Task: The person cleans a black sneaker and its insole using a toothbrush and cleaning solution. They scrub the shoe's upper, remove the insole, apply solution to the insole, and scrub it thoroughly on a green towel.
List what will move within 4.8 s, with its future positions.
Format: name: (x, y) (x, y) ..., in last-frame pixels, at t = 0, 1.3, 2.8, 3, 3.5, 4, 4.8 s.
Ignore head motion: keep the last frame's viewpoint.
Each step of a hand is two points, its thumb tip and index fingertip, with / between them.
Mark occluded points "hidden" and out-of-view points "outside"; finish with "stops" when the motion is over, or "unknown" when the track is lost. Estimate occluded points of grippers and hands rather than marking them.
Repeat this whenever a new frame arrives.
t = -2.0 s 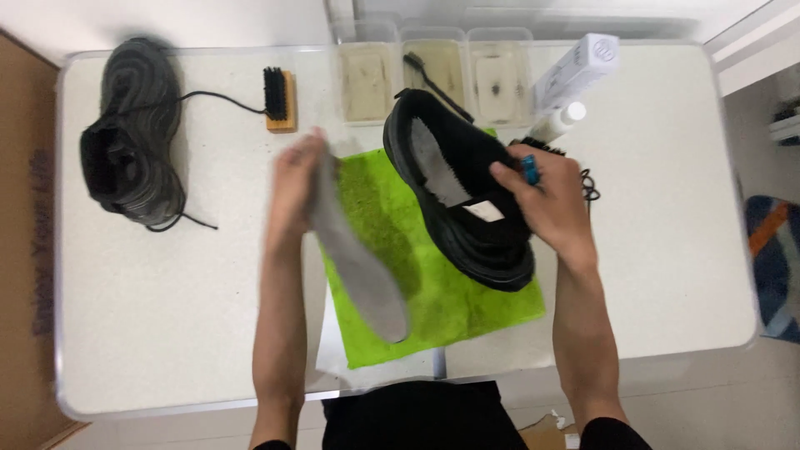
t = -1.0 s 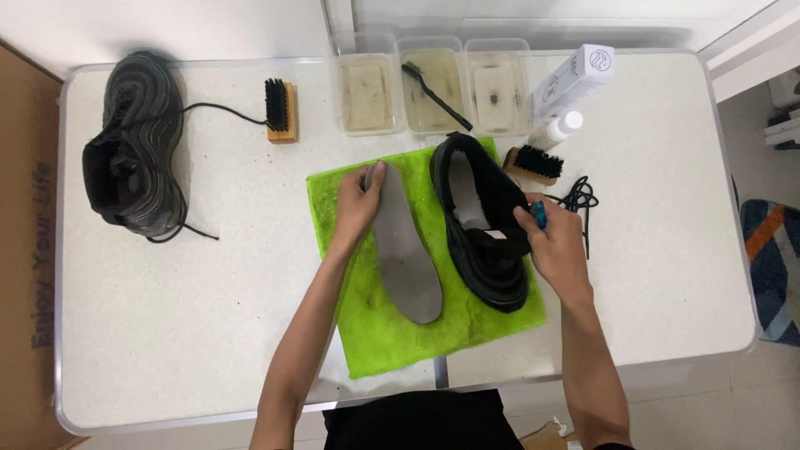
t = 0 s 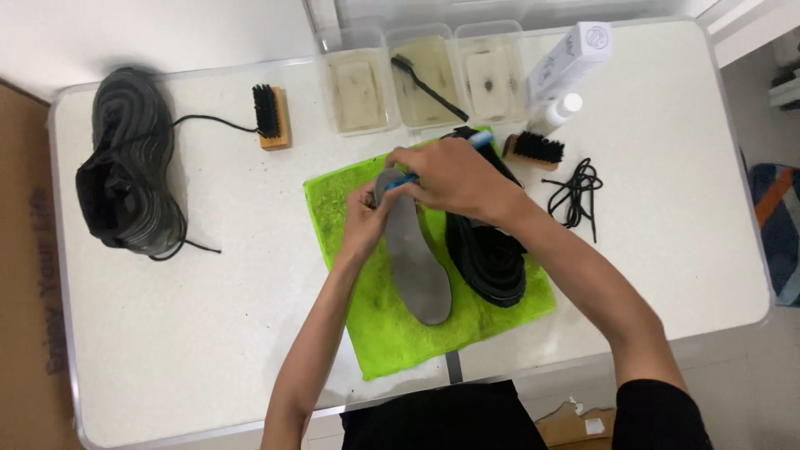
grey insole: (411, 250) (404, 217) (402, 246) stops
blue toothbrush: (438, 160) (406, 46) (417, 121) (410, 121) (414, 132) (414, 212) (406, 219)
left hand: (395, 189)/(398, 204) (375, 182)/(394, 164) (397, 207)/(410, 169) (397, 203)/(395, 163) (400, 203)/(398, 162) (402, 184)/(403, 179) (410, 199)/(409, 193)
right hand: (395, 192)/(390, 166) (412, 18)/(420, 31) (415, 86)/(426, 88) (408, 93)/(420, 91) (406, 103)/(416, 102) (420, 241)/(404, 240) (546, 110)/(564, 97)

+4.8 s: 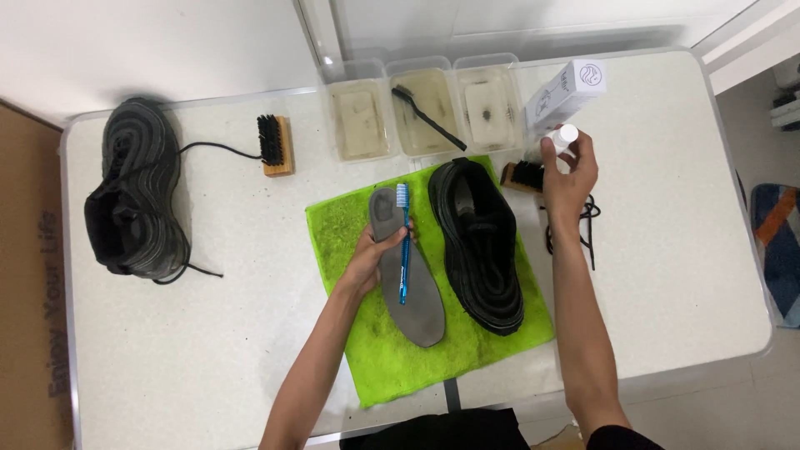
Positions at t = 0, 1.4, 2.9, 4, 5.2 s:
grey insole: (404, 269) (381, 275) (378, 277) (373, 274) (369, 277)
blue toothbrush: (405, 244) (397, 251) (409, 264) (404, 270) (399, 273)
small white bottle of cleaning solution: (559, 143) (544, 233) (457, 164) stops
left hand: (409, 225)/(408, 217) (395, 238)/(387, 220) (417, 244)/(408, 218) (410, 244)/(407, 217) (406, 247)/(404, 218)
right hand: (543, 140)/(561, 128) (566, 229)/(555, 203) (417, 162)/(406, 136) (446, 161)/(407, 126) (436, 154)/(440, 162)

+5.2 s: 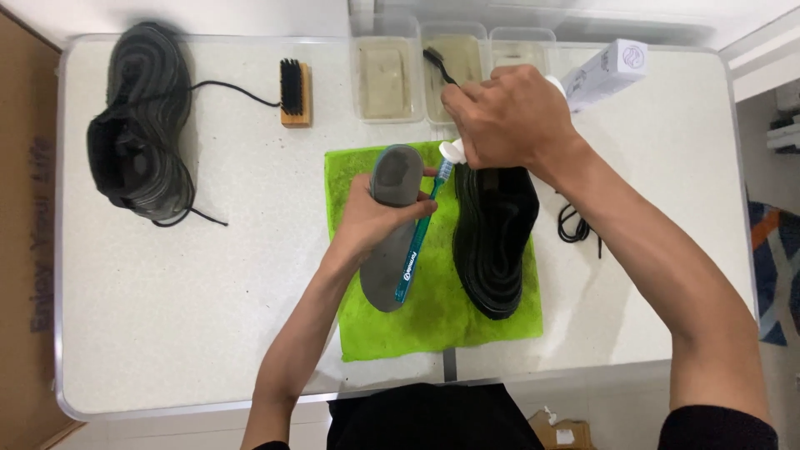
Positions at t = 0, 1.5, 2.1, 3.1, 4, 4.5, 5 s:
blue toothbrush: (422, 230) (419, 204) (409, 196) (469, 181) (440, 140) (436, 121) (435, 143)
small white bottle of cleaning solution: (496, 126) (584, 117) (590, 121) stops
left hand: (434, 204)/(434, 174) (427, 189)/(425, 168) (423, 184)/(420, 172) (399, 162)/(430, 166) (365, 158)/(424, 170) (370, 157)/(423, 167) (387, 161)/(424, 168)
right hand: (475, 110)/(477, 119) (624, 82)/(592, 98) (632, 95)/(603, 105) (467, 180)/(465, 161) (423, 154)/(437, 149) (420, 135)/(427, 135) (420, 162)/(431, 150)

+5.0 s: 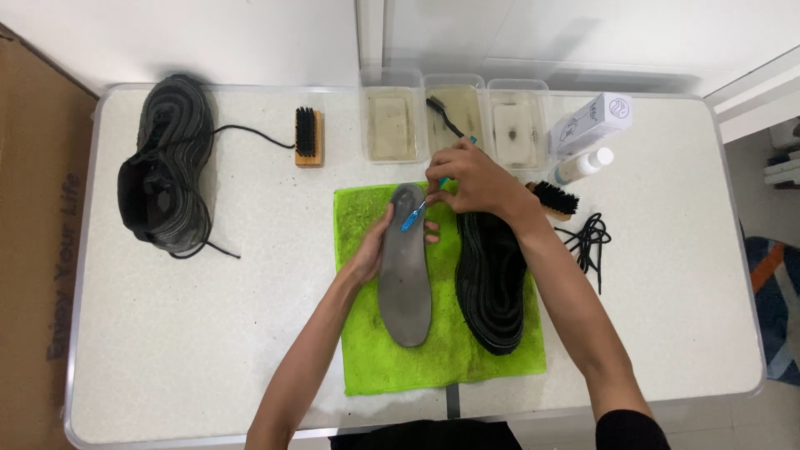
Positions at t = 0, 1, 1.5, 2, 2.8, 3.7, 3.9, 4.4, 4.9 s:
blue toothbrush: (439, 185) (438, 166) (451, 153) (445, 158) (427, 167) (429, 174) (443, 155) (451, 174) (450, 183)
left hand: (394, 201)/(428, 207) (382, 201)/(428, 219) (388, 206)/(429, 207) (389, 205)/(429, 200) (375, 197)/(429, 213) (359, 205)/(431, 212) (365, 203)/(429, 205) (376, 198)/(434, 202) (389, 206)/(437, 215)
right hand: (424, 202)/(435, 192) (426, 176)/(431, 180) (445, 162)/(446, 177) (442, 171)/(436, 183) (420, 182)/(426, 190) (422, 186)/(425, 195) (428, 164)/(434, 175) (450, 187)/(446, 193) (452, 194)/(445, 204)

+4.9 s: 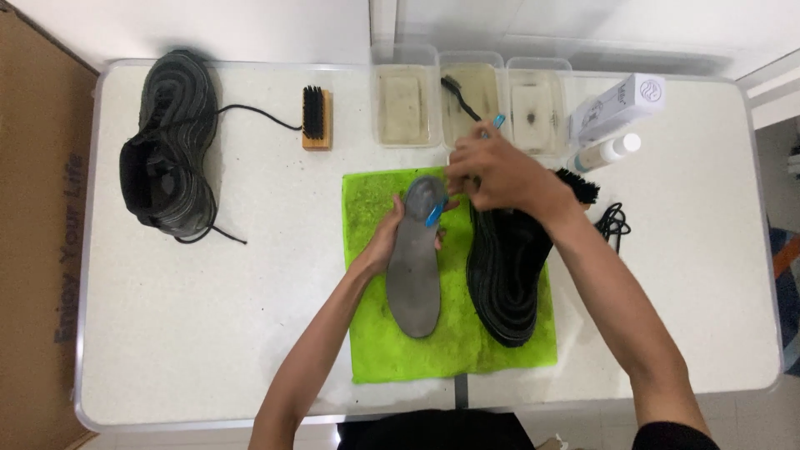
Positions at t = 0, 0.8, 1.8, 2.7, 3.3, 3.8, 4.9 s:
blue toothbrush: (464, 170) (469, 145) (462, 146) (449, 173) (448, 115) (474, 175) (461, 164)
left hand: (399, 194)/(448, 204) (393, 198)/(448, 205) (401, 187)/(453, 200) (392, 188)/(444, 193) (397, 191)/(449, 201) (393, 187)/(440, 190) (383, 187)/(438, 198)
right hand: (466, 182)/(459, 193) (463, 158)/(458, 164) (456, 159)/(440, 168) (441, 183)/(434, 190) (454, 129)/(437, 113) (459, 186)/(466, 185) (456, 165)/(455, 178)

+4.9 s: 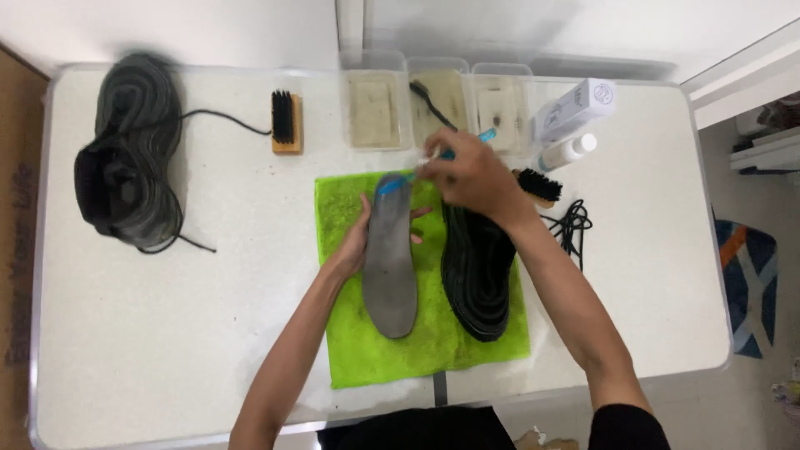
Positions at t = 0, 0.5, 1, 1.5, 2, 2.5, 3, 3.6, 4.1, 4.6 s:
blue toothbrush: (436, 164) (420, 203) (429, 145) (443, 109) (415, 175) (396, 194) (425, 179) (450, 105) (435, 101) (438, 182)
left hand: (361, 188)/(415, 198) (346, 193)/(399, 198) (353, 189)/(418, 199) (375, 193)/(411, 194) (354, 189)/(417, 193) (346, 185)/(401, 192) (345, 188)/(415, 192) (378, 195)/(426, 201) (380, 197)/(421, 195) (388, 192)/(422, 195)
right hand: (431, 165)/(430, 178) (420, 205)/(419, 219) (418, 146)/(422, 153) (419, 111)/(424, 104) (409, 180)/(411, 187) (390, 206)/(398, 218) (426, 174)/(422, 194) (431, 119)/(426, 118) (418, 112)/(408, 99) (433, 192)/(429, 196)

